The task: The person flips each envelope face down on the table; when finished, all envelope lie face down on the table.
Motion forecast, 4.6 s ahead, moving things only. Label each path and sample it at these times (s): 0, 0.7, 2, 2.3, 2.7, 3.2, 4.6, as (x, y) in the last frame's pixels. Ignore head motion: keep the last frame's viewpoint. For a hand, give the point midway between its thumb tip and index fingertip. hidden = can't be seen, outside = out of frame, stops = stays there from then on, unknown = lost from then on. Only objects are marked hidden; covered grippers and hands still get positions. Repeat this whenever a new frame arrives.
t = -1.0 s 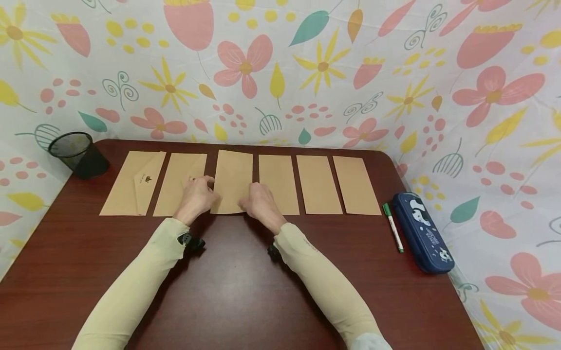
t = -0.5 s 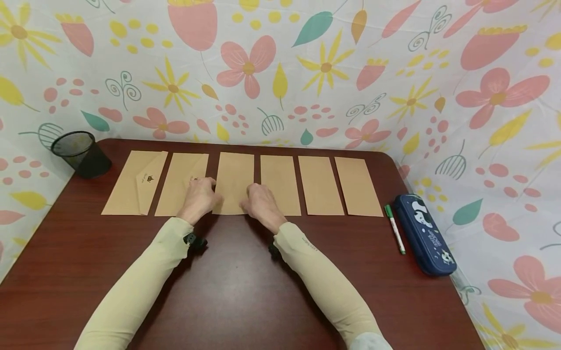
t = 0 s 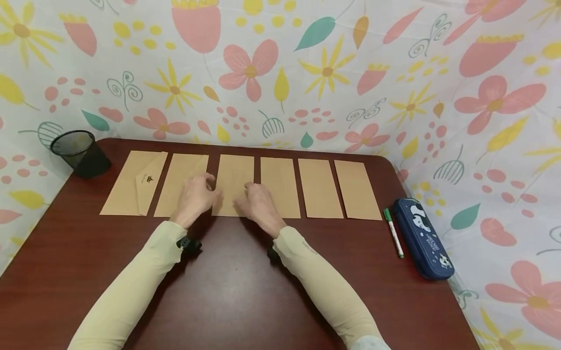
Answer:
brown paper envelope: (181, 184) (184, 183) (185, 178) (184, 175) (187, 173) (186, 163) (184, 169)
left hand: (226, 185) (195, 166) (178, 180) (177, 180) (183, 181) (198, 172) (176, 177)
right hand: (250, 194) (203, 208) (214, 196) (212, 189) (208, 187) (199, 180) (210, 183)

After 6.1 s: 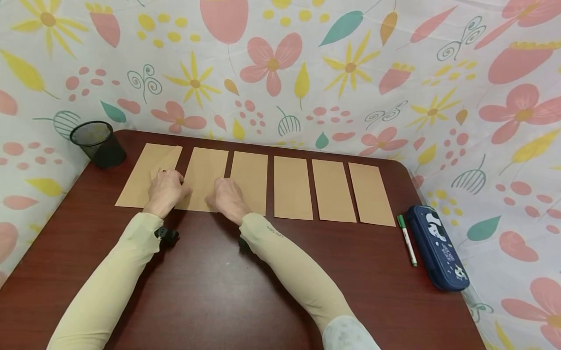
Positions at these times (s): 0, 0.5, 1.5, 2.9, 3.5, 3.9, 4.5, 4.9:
brown paper envelope: (150, 175) (150, 175) (151, 174) (153, 165) (156, 164) (157, 160) (143, 142) (140, 146)
left hand: (194, 190) (179, 169) (153, 166) (146, 172) (150, 172) (154, 170) (163, 163) (149, 162)
right hand: (222, 200) (192, 197) (167, 194) (186, 176) (179, 176) (173, 177) (156, 173) (166, 168)

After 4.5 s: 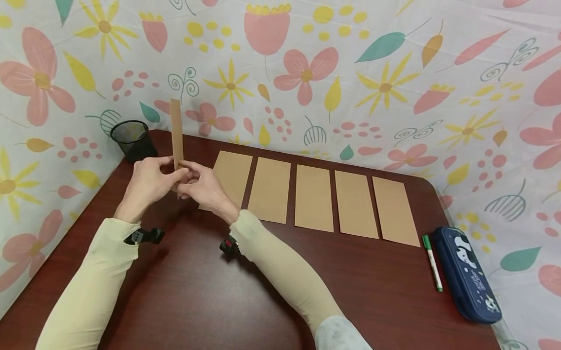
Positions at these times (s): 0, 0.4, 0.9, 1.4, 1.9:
brown paper envelope: (177, 144) (173, 147) (174, 160) (179, 170) (182, 175)
left hand: (193, 165) (179, 163) (170, 165) (175, 172) (178, 175)
right hand: (185, 175) (194, 170) (200, 174) (198, 192) (196, 195)

